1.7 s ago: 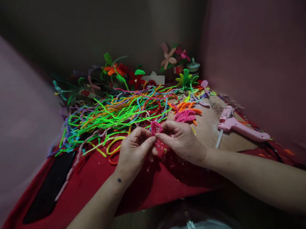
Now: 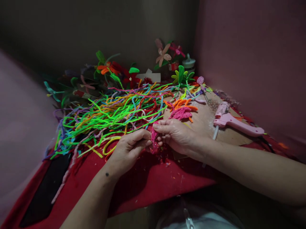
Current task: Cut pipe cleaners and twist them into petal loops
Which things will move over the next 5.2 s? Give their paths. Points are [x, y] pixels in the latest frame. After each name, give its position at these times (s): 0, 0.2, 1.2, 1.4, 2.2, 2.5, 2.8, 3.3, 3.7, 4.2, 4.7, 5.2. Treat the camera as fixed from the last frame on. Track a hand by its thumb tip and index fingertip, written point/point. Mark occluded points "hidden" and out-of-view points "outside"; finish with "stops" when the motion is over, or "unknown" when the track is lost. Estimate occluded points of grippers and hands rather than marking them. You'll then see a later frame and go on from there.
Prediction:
pink pipe cleaner petal loop: [154, 136] [155, 134] [153, 129] [151, 129] [148, 131] [148, 132] [147, 130] [145, 133] [150, 137] [146, 134] [147, 133] [148, 128]
left hand: [152, 141]/[154, 145] [154, 140]/[154, 144] [151, 135]/[149, 133] [152, 136]/[150, 133] [154, 133]/[151, 137] [153, 133]/[151, 137] [151, 132]/[149, 132] [151, 135]/[150, 138] [148, 138]/[149, 144] [151, 137]/[149, 140] [148, 132]/[147, 134] [151, 132]/[150, 138]
right hand: [150, 127]/[156, 132] [151, 124]/[159, 129] [149, 137]/[155, 138] [148, 138]/[156, 140] [154, 138]/[157, 146] [154, 139]/[152, 144] [151, 138]/[152, 143] [152, 142]/[151, 147] [154, 143]/[152, 147] [147, 145]/[150, 148] [146, 142]/[150, 142] [148, 136]/[148, 134]

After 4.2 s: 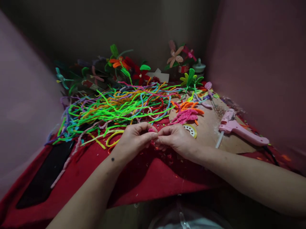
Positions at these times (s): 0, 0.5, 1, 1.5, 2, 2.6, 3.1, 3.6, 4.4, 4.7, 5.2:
pink pipe cleaner petal loop: [153, 130] [155, 129] [156, 125] [153, 129] [155, 126] [157, 128] [156, 130] [157, 131] [154, 135] [157, 129] [158, 126]
left hand: [158, 133]/[156, 136] [156, 128]/[154, 130] [159, 129]/[156, 134] [154, 134]/[156, 134] [159, 132]/[158, 135] [159, 133]/[158, 133] [156, 135]/[154, 135] [157, 136]/[156, 136] [157, 127]/[156, 132] [161, 131]/[160, 131] [160, 134]/[158, 131]
right hand: [154, 140]/[156, 144] [154, 137]/[157, 138] [156, 132]/[155, 130] [158, 134]/[152, 132] [157, 131]/[158, 132] [158, 135]/[159, 133] [155, 139]/[158, 134] [154, 139]/[159, 135] [152, 139]/[157, 139] [153, 138]/[159, 139] [156, 134]/[158, 135]

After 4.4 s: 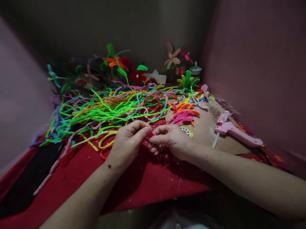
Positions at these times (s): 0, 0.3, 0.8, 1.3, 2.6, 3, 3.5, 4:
pink pipe cleaner petal loop: [150, 135] [153, 129] [155, 127] [153, 129] [150, 132] [150, 132] [152, 133] [155, 124]
left hand: [153, 128]/[152, 133] [157, 131]/[156, 132] [156, 135]/[154, 132] [156, 136]/[154, 142] [156, 137]/[155, 137] [157, 136]/[156, 135] [153, 128]/[151, 133] [153, 130]/[152, 136]
right hand: [148, 140]/[153, 140] [148, 139]/[155, 140] [152, 134]/[154, 136] [150, 135]/[155, 139] [154, 141]/[156, 143] [153, 142]/[154, 144] [151, 141]/[156, 146] [153, 131]/[157, 135]

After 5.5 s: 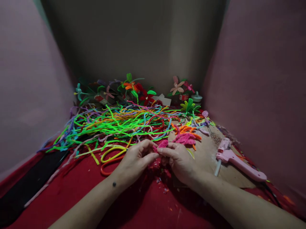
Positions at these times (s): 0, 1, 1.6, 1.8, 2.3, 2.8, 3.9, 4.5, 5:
pink pipe cleaner petal loop: [161, 146] [157, 151] [159, 149] [163, 146] [164, 147] [163, 149] [161, 152] [162, 147] [162, 152]
left hand: [160, 154]/[159, 152] [160, 153]/[153, 159] [159, 154]/[157, 157] [159, 154]/[156, 157] [159, 151]/[156, 152] [158, 153]/[158, 151] [158, 153]/[152, 161] [153, 151]/[153, 150] [158, 154]/[154, 165]

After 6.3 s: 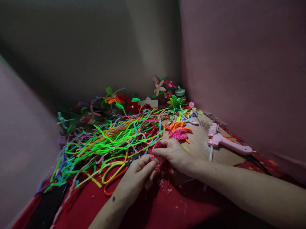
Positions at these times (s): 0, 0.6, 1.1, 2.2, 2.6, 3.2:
pink pipe cleaner petal loop: [157, 148] [156, 149] [163, 131] [172, 127] stops
left hand: [159, 160]/[157, 170] [158, 160]/[154, 168] [161, 138]/[159, 144] [171, 132]/[167, 137] stops
right hand: [151, 153]/[154, 155] [152, 149]/[154, 157] [147, 183]/[154, 186] [145, 187]/[150, 184] stops

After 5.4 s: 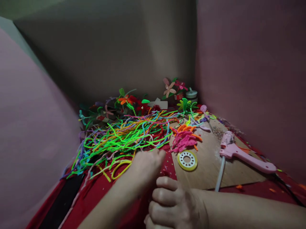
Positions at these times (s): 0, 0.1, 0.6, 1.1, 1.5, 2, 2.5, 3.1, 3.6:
long pink pipe cleaner: hidden hidden [149, 112] [156, 156] [156, 174] [158, 181] [157, 173] [149, 168] [147, 165]
left hand: [158, 156]/[159, 160] [153, 133]/[153, 135] [148, 118]/[149, 119] [151, 160]/[155, 158] [143, 187]/[154, 184] [150, 198]/[156, 198] [154, 183]/[153, 196] [139, 180]/[133, 193] [132, 179]/[125, 192]
right hand: [145, 222]/[148, 220] [147, 214]/[150, 215] [147, 198]/[153, 200] [163, 142]/[156, 143] [165, 138]/[159, 142] [168, 133]/[163, 132] [159, 155]/[150, 154] [160, 147]/[158, 148] [162, 144]/[160, 145]

